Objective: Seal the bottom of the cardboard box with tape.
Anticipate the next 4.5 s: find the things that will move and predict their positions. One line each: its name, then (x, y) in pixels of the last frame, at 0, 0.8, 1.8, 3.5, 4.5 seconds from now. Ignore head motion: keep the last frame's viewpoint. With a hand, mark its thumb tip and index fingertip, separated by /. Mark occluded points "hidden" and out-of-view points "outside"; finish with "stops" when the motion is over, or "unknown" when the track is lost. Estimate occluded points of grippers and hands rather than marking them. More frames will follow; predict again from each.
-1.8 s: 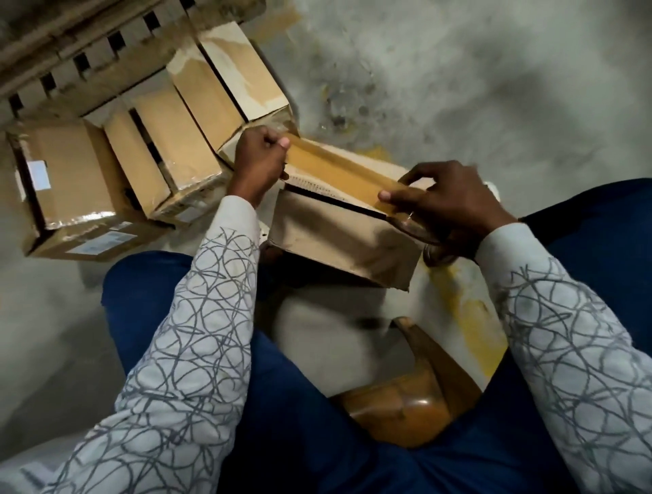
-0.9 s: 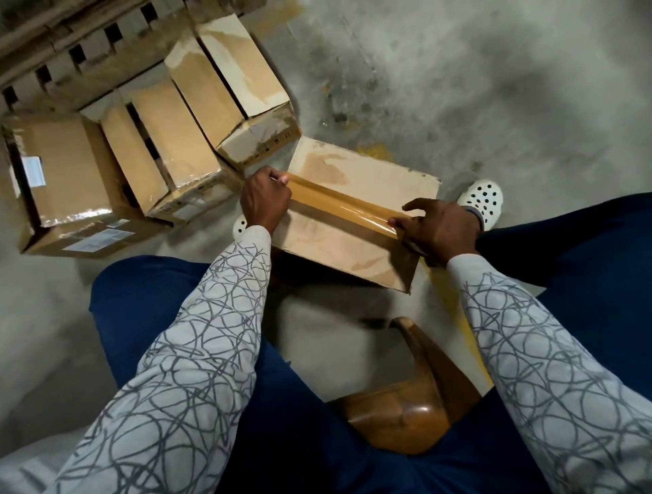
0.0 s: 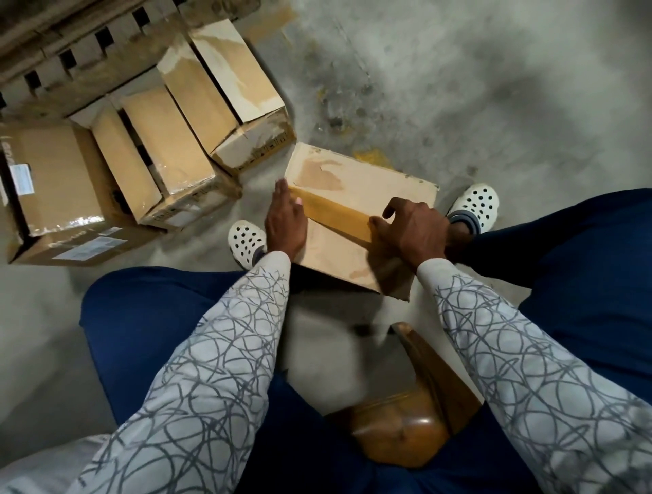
cardboard box with pale, torn-surfaced flaps: (351, 219) (356, 218) (357, 219) (365, 224) (365, 224)
roll of brown packing tape: (392, 244) (455, 249) (445, 258) (448, 265) (455, 271)
left hand: (292, 197)/(282, 180) (289, 199)/(280, 180) (444, 282)/(433, 246) (457, 274)/(453, 273) (469, 290)/(468, 292)
right hand: (374, 215)/(389, 212) (430, 231)/(446, 230) (425, 235)/(428, 234) (469, 185)/(479, 194) (467, 243)/(478, 240)

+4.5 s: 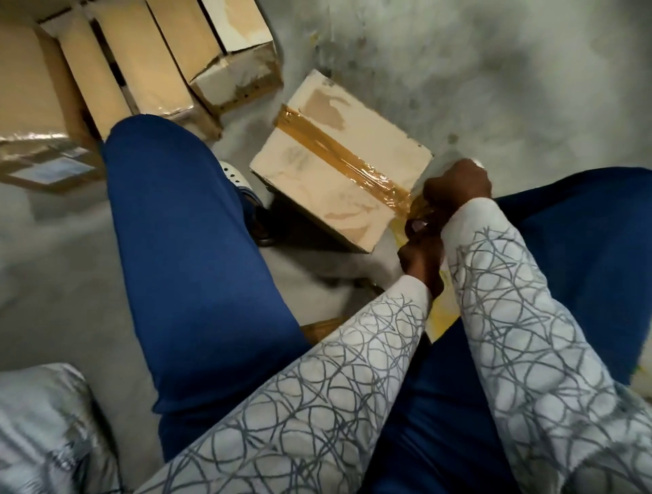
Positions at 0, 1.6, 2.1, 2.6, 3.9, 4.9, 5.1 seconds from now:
roll of brown packing tape: (420, 219) (397, 271) (401, 274) (391, 220) (337, 233) hidden hidden
blue-handled cutter blade: hidden hidden hidden hidden (361, 249) (377, 262) (373, 255)
small scrap of brown tape: hidden hidden hidden hidden hidden (236, 178) (211, 80)
left hand: (430, 236)/(430, 241) (411, 259)/(413, 262) (405, 256)/(417, 260) (384, 238)/(387, 225) (326, 209)/(326, 205) (232, 147)/(239, 140) (235, 140)/(235, 135)
right hand: (433, 187)/(443, 185) (389, 191)/(405, 200) (396, 196)/(406, 205) (394, 216)/(397, 231) (324, 257)/(333, 234) (352, 249)/(353, 274) (351, 238)/(351, 263)

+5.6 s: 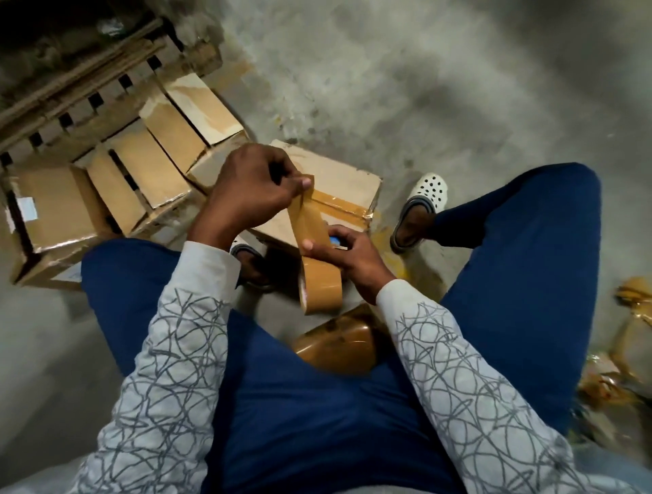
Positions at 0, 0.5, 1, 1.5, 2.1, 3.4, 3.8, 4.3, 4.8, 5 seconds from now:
roll of brown packing tape: (321, 286) (330, 289) (319, 289) (330, 258) (342, 278) (377, 195) (373, 194) (376, 198) (377, 197) (383, 196)
blue-handled cutter blade: (335, 240) (340, 247) (344, 252) hidden hidden (394, 179) (391, 182) (389, 189) (391, 189) (395, 187)
small scrap of brown tape: (94, 234) outside hidden hidden hidden hidden hidden hidden hidden hidden
left hand: (309, 178)/(297, 182) (277, 193)/(270, 195) (298, 222)/(293, 219) (318, 222)/(312, 225) (303, 200)/(299, 204) (359, 141)/(352, 145) (361, 146)/(357, 146) (367, 156)/(358, 154) (370, 159)/(362, 158) (374, 156)/(367, 158)
right hand: (304, 247)/(312, 233) (308, 259)/(304, 253) (317, 266)/(329, 258) (333, 247)/(349, 241) (347, 240)/(353, 265) (379, 168)/(379, 188) (369, 175)/(379, 189) (374, 182)/(380, 195) (377, 184)/(383, 194) (381, 182)/(385, 194)

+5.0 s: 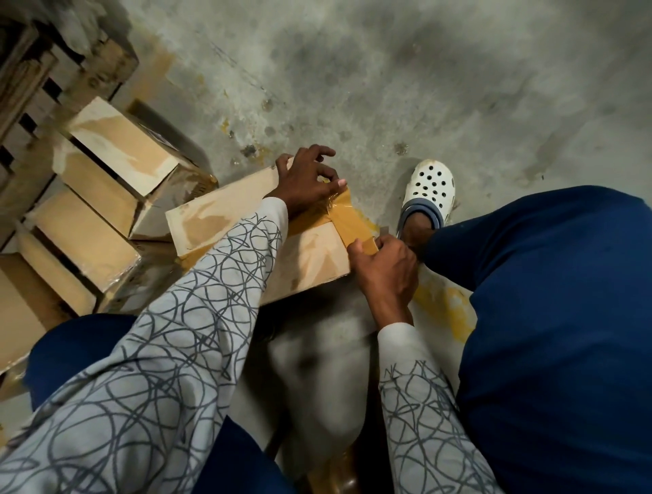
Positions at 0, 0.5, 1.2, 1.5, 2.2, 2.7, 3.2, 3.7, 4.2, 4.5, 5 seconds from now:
roll of brown packing tape: (369, 252) (383, 262) (406, 247) (449, 219) (447, 213) (463, 317) (403, 310) (364, 275) (363, 280) (356, 274) (360, 278)
left hand: (346, 185)/(338, 186) (325, 231)/(320, 152) (336, 224)/(322, 158) (338, 222)/(320, 159) (346, 170)/(353, 182) (373, 283)/(376, 279) (313, 238)/(310, 230) (337, 179)/(340, 168) (337, 162)/(334, 147) (331, 158)/(327, 145) (337, 167)/(344, 168)
right hand: (361, 236)/(371, 244) (370, 246)/(383, 258) (390, 221)/(403, 208) (410, 207)/(441, 185) (386, 187)/(430, 187) (405, 298)/(447, 284) (348, 282)/(389, 294) (346, 241)/(370, 279) (351, 242)/(361, 269) (343, 232)/(363, 257) (343, 231)/(364, 267)

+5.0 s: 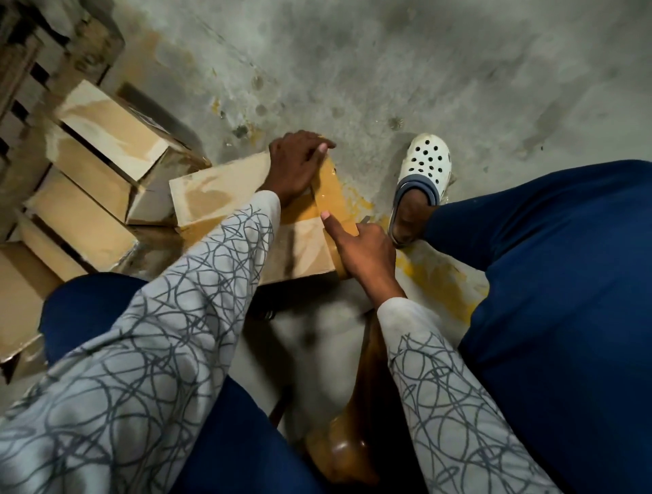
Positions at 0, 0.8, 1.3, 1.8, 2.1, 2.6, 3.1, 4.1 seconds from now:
roll of brown packing tape: (346, 255) (346, 321) (349, 305) (350, 305) (341, 317) (352, 319) (345, 326) (339, 325)
blue-handled cutter blade: hidden hidden (369, 275) hidden hidden hidden (312, 277) (334, 261)
left hand: (323, 144)/(332, 145) (317, 142)/(330, 146) (338, 192)/(335, 184) (366, 253)/(370, 267) (342, 318)/(352, 314) (352, 326)/(356, 325) (339, 324)/(338, 318) (332, 319)/(336, 323)
right hand: (328, 208)/(350, 244) (331, 277)/(355, 302) (334, 268)/(360, 288) (345, 283)/(359, 284) (322, 273)/(343, 283) (360, 286)/(369, 285) (324, 307)/(337, 319) (352, 263)/(358, 268)

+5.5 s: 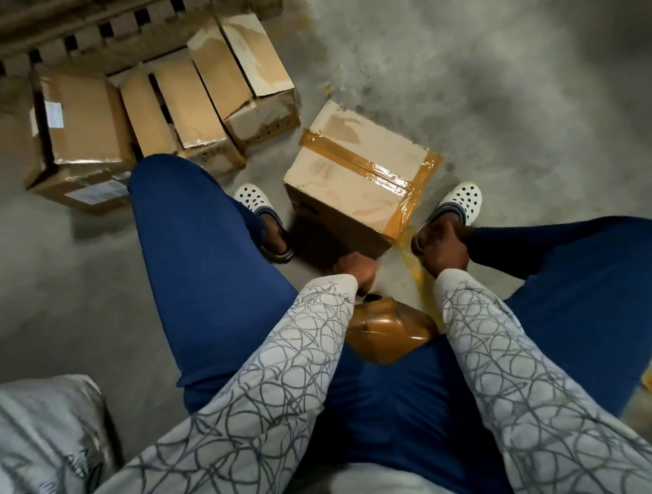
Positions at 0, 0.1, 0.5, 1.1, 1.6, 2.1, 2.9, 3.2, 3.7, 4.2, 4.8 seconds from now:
roll of brown packing tape: (363, 273) (367, 273) (374, 269) (384, 225) (381, 177) (381, 191) (370, 227) (373, 238) (360, 245) (352, 250) (359, 235)
blue-handled cutter blade: (415, 217) (416, 218) (389, 221) (395, 201) (403, 178) (403, 189) hidden hidden hidden hidden hidden
left hand: (368, 267)/(359, 269) (373, 262)/(362, 264) (379, 261)/(365, 262) (373, 232)/(370, 222) (378, 208)/(368, 191) (364, 186)/(363, 175) (347, 210)/(351, 209) (363, 229)/(358, 221) (340, 225)/(345, 230) (330, 228)/(334, 231) (355, 225)/(346, 214)
right hand: (430, 244)/(433, 226) (418, 237)/(408, 225) (402, 236)/(395, 233) (421, 196)/(406, 219) (388, 201)/(393, 190) (384, 210)/(390, 197) (368, 222)/(374, 231) (369, 233)/(378, 247) (357, 243)/(365, 254) (347, 248)/(358, 260) (358, 223)/(359, 237)

